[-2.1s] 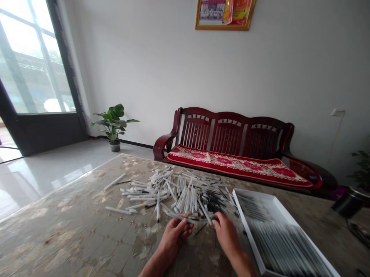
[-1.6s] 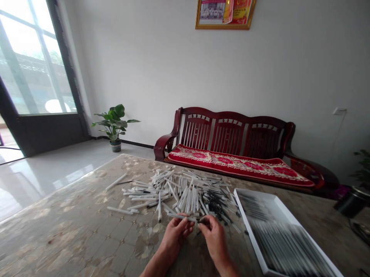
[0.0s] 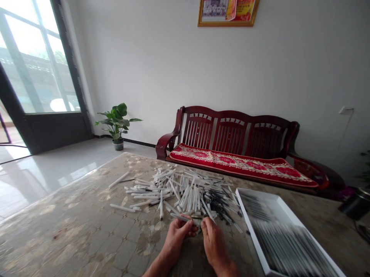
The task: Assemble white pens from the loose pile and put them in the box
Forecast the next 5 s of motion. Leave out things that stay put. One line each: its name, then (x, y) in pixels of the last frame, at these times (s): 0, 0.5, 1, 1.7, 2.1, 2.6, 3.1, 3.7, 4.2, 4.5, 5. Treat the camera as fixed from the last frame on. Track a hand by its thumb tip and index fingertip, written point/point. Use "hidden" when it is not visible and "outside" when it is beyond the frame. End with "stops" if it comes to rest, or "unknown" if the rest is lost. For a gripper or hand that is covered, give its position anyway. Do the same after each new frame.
white pen: (186, 219) (186, 220) (187, 221) (187, 222) (187, 221) (188, 222) (184, 216) (188, 215) (201, 220) (202, 220) (205, 221)
translucent pen cap: hidden hidden hidden hidden hidden hidden hidden hidden (216, 207) (212, 213) (213, 216)
left hand: (193, 221)/(190, 221) (195, 223)/(193, 223) (196, 224)/(193, 224) (196, 224)/(193, 225) (195, 223)/(193, 224) (196, 226)/(195, 227) (189, 216)/(191, 218) (192, 217)/(195, 220) (198, 224)/(201, 222) (198, 225)/(202, 222) (199, 228)/(203, 224)
right hand: (202, 222)/(200, 229) (202, 223)/(200, 231) (203, 223)/(201, 235) (203, 224)/(201, 236) (203, 224)/(201, 235) (202, 225)/(204, 240) (213, 216)/(209, 219) (218, 216)/(213, 211) (217, 204)/(215, 204) (212, 211)/(210, 212) (212, 213)/(211, 213)

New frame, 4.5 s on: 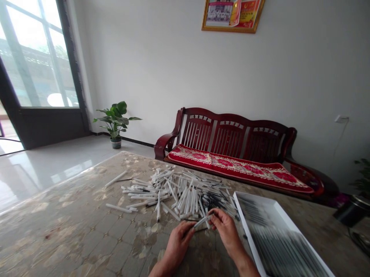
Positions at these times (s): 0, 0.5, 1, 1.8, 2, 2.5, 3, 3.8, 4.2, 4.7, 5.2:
white pen: (200, 222) (202, 224) (202, 228) (216, 222) (249, 216) (254, 207) hidden hidden hidden hidden hidden
translucent pen cap: (210, 216) (211, 219) (210, 226) (229, 214) (256, 212) hidden hidden hidden hidden hidden hidden
left hand: (195, 228)/(199, 225) (196, 231)/(200, 227) (195, 233)/(200, 231) (193, 229)/(195, 220) (192, 225)/(192, 217) (193, 226)/(193, 223) (189, 221)/(190, 221) (187, 217)/(188, 217) (187, 215)/(188, 221) (180, 212)/(179, 212) (178, 210)/(175, 211)
right hand: (210, 214)/(208, 215) (210, 216)/(209, 216) (207, 220)/(208, 226) (222, 218)/(218, 218) (255, 209)/(254, 210) (255, 201)/(258, 204) (247, 201)/(250, 202) (208, 220)/(207, 220) (199, 235)/(193, 229) (212, 229)/(207, 229) (211, 228)/(207, 228)

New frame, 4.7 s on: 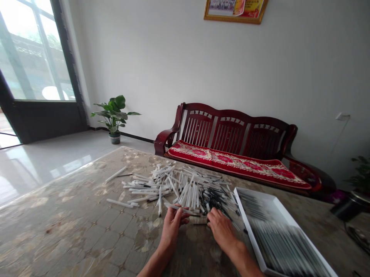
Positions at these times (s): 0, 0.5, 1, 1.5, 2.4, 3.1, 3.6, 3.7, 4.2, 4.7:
right hand: (212, 224)/(208, 223) (212, 222)/(208, 223) (212, 222)/(208, 223) (210, 220)/(205, 222) (225, 215)/(220, 212) (223, 217)/(220, 215) (218, 214)/(214, 213) (218, 217)/(213, 214) (214, 214)/(208, 213) (206, 213)/(202, 213)

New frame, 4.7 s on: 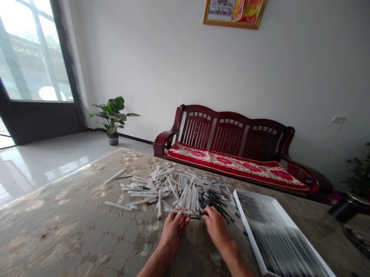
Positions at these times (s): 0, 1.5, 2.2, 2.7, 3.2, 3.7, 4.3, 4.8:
white pen: (180, 212) (184, 213) (184, 214) (184, 213) (184, 214) (185, 215) (186, 217) (183, 213)
left hand: (183, 211)/(180, 210) (187, 213)/(183, 212) (189, 214)/(185, 213) (189, 214)/(185, 213) (190, 215)/(186, 214) (190, 217)/(187, 215) (192, 220)/(190, 217) (186, 211)/(184, 210)
right hand: (206, 215)/(202, 215) (199, 215)/(196, 218) (201, 213)/(197, 225) stops

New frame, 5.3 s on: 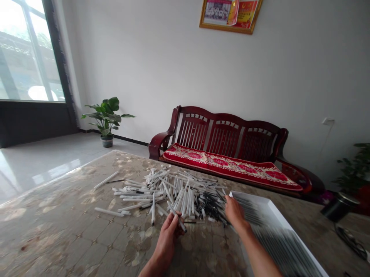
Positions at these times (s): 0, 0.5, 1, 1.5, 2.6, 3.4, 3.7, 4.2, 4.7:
white pen: (176, 216) (179, 214) (186, 220) (192, 221) (196, 222) (273, 241) hidden hidden hidden
translucent pen cap: hidden hidden hidden (205, 209) (203, 217) (273, 229) hidden hidden hidden
left hand: (179, 215)/(180, 216) (180, 216)/(184, 216) (189, 224)/(190, 217) (189, 227)/(192, 222) (188, 231)/(190, 223) (190, 228)/(190, 222) (187, 224)/(186, 221) (181, 220)/(181, 219) (182, 222)/(184, 217)
right hand: (228, 204)/(224, 198) (223, 202)/(217, 201) (223, 205)/(219, 202) (206, 207)/(206, 207) (202, 226)/(201, 220) (271, 226)/(271, 229) (283, 240)/(280, 240) (218, 217)/(216, 218) (199, 211)/(199, 216)

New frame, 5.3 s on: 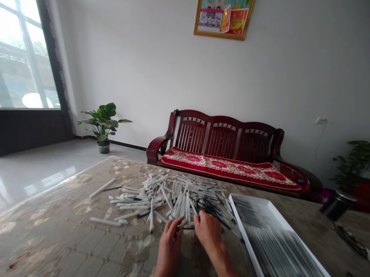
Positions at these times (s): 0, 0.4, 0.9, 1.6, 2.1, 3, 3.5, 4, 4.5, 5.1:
white pen: hidden (175, 228) (170, 221) (167, 221) (173, 222) (173, 221) (176, 222) (177, 222) (176, 224) (180, 225)
left hand: (182, 230)/(184, 218) (180, 227)/(182, 220) (174, 217)/(176, 220) (171, 218)/(169, 220) (178, 218)/(177, 221) (177, 221)/(175, 220) (179, 222)/(177, 220) (180, 222)/(177, 221) (182, 223)/(179, 223) (184, 225)/(183, 225)
right hand: (198, 216)/(198, 220) (194, 221)/(193, 231) (216, 206)/(218, 201) (202, 231)/(196, 232) (199, 231)/(192, 231) (214, 225)/(212, 222) (193, 222)/(195, 220) (192, 223)/(192, 221) (193, 223)/(192, 225) (196, 224)/(195, 235)

